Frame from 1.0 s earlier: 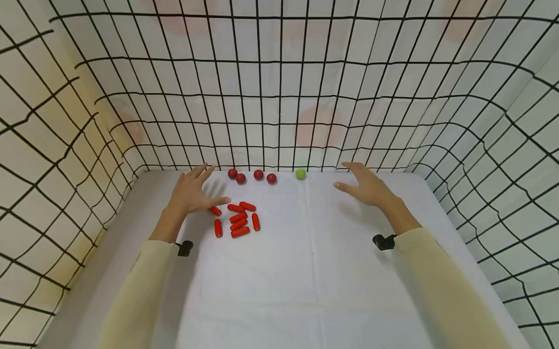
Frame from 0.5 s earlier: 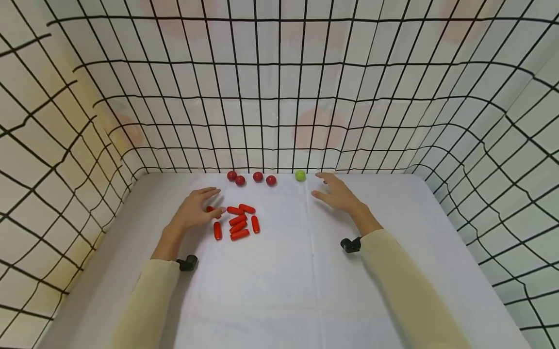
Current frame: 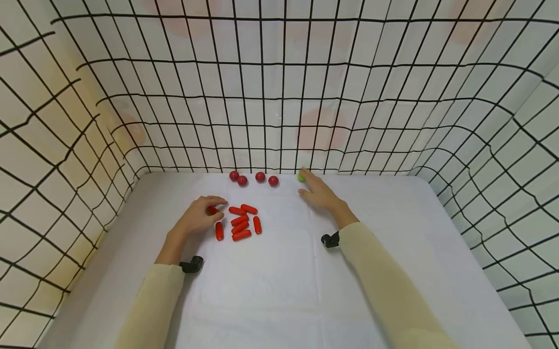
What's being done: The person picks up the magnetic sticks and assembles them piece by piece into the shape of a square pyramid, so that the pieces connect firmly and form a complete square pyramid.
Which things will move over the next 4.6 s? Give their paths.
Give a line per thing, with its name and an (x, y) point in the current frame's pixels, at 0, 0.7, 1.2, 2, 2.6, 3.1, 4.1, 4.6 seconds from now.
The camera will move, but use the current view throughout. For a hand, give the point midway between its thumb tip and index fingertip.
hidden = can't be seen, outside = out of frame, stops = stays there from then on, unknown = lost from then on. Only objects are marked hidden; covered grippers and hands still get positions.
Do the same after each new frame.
green magnetic ball: (301, 177) (313, 188) (315, 201) (310, 208) stops
red magnetic stick: (214, 211) (218, 211) (225, 201) (270, 206) (291, 211) stops
left hand: (229, 208) (227, 212) (232, 203) (273, 207) (291, 210) (294, 212) (267, 191) (251, 180)
right hand: (304, 180) (314, 187) (317, 202) (314, 208) (307, 209) (302, 211) stops

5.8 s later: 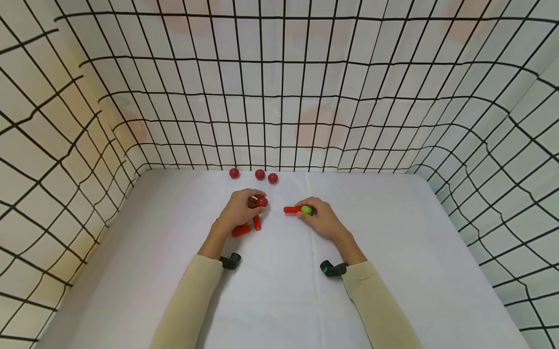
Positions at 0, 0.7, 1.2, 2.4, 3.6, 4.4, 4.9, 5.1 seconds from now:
green magnetic ball: (307, 209) (306, 210) (308, 212) (316, 237) (309, 236) stops
dark red magnetic ball: (262, 202) (277, 208) (281, 210) (305, 211) stops
red magnetic stick: (293, 209) (292, 209) (295, 212) (309, 224) stops
red magnetic stick: (236, 207) (236, 207) (236, 207) (238, 207) (279, 206) (291, 209) stops
left hand: (270, 202) (285, 210) (286, 210) (241, 207) (282, 208) (291, 211) stops

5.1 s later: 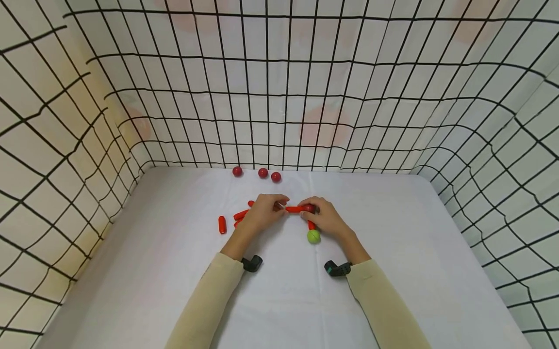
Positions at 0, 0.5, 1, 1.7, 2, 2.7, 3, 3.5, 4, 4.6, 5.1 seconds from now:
green magnetic ball: (314, 237) (314, 237) (314, 238) (315, 239) (315, 238) (314, 237) (313, 237) (308, 241) (300, 245) (289, 244) (279, 237)
dark red magnetic ball: (309, 208) (310, 208) (311, 209) (311, 210) (312, 209) (311, 208) (310, 209) (314, 213) (318, 220) (320, 237) (311, 236)
dark red magnetic ball: (238, 172) (238, 172) (239, 175) (242, 180) (255, 189) (279, 207) (282, 209) (284, 207) (294, 207) (309, 210) (307, 210)
red magnetic stick: (311, 224) (312, 225) (313, 225) (313, 226) (313, 225) (313, 224) (312, 225) (311, 228) (309, 234) (305, 240) (295, 237)
red magnetic stick: (294, 209) (296, 209) (296, 210) (297, 209) (297, 209) (296, 208) (296, 210) (298, 210) (305, 213) (314, 223) (309, 221)
red magnetic stick: (252, 204) (252, 204) (252, 204) (252, 204) (252, 204) hidden hidden hidden (257, 206) (262, 202) (276, 204)
left hand: (292, 206) (264, 185) (251, 175) (251, 181) (262, 190) (286, 207) (287, 209) (273, 200) (262, 205) (267, 202) (277, 203)
right hand: (303, 210) (305, 210) (306, 211) (306, 211) (306, 209) (307, 210) (304, 209) (305, 211) (310, 215) (314, 213) (308, 213)

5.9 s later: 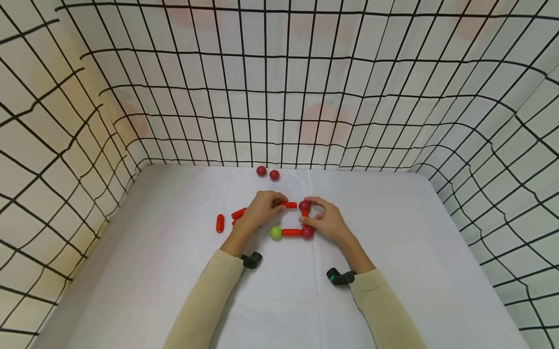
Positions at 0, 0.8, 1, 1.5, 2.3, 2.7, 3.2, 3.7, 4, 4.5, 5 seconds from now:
dark red magnetic ball: (274, 174) (274, 174) (274, 174) (274, 174) (274, 174) (276, 177) (275, 191) (273, 203) (276, 206) stops
left hand: (290, 205) (292, 206) (292, 206) (292, 205) (286, 180) (284, 184) (284, 191) (281, 202) (280, 207) stops

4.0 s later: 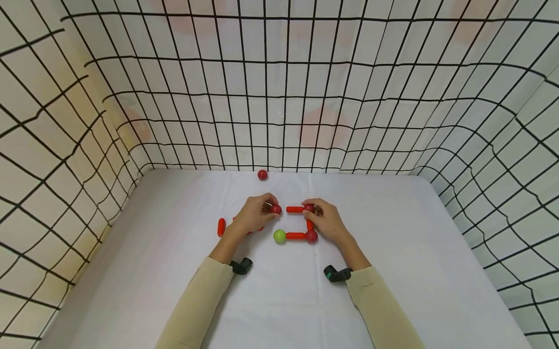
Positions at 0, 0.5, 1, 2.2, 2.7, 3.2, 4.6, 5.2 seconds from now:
red magnetic stick: hidden hidden hidden (262, 217) (276, 221) stops
left hand: (282, 210) (286, 211) (286, 210) (270, 216) (278, 213) (282, 216) (276, 211) (251, 208)
right hand: (307, 208) (307, 209) (299, 209) (307, 210) (307, 210) (307, 210) (308, 224) (309, 224)

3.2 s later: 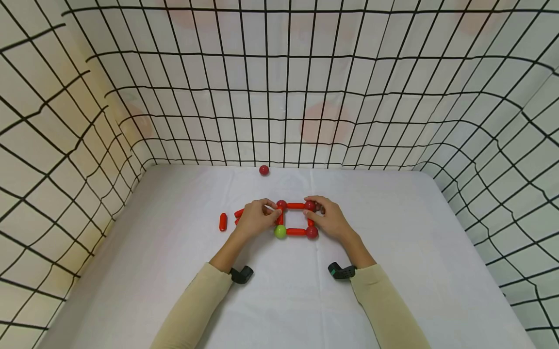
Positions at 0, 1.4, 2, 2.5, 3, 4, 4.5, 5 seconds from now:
green magnetic ball: (280, 232) (280, 232) (280, 232) (280, 232) (280, 232) (280, 232) (293, 237) (305, 236)
dark red magnetic ball: (312, 233) (312, 233) (312, 233) (312, 233) (312, 233) (312, 233) (317, 219) (314, 210)
dark red magnetic ball: (311, 206) (311, 206) (311, 206) (311, 206) (311, 206) (311, 206) (298, 199) (287, 201)
dark red magnetic ball: (281, 205) (281, 205) (281, 205) (281, 205) (281, 205) (281, 205) (275, 213) (275, 223)
red magnetic stick: (296, 232) (296, 232) (296, 232) (296, 232) (296, 232) (296, 232) (306, 228) (311, 223)
red magnetic stick: (311, 221) (311, 221) (311, 221) (311, 221) (311, 221) (311, 221) (307, 209) (301, 206)
red magnetic stick: (296, 206) (296, 206) (296, 206) (296, 206) (296, 206) (296, 206) (287, 206) (282, 211)
red magnetic stick: (280, 218) (280, 217) (280, 217) (280, 217) (280, 217) (282, 221) (283, 224) (290, 230)
red magnetic stick: (238, 213) (238, 213) (238, 213) (244, 211) (257, 202) (283, 221) (293, 224) (304, 225)
left hand: (283, 212) (277, 207) (253, 204) (250, 208) (262, 198) (288, 217) (279, 212) (283, 223)
right hand: (308, 206) (309, 220) (310, 220) unknown

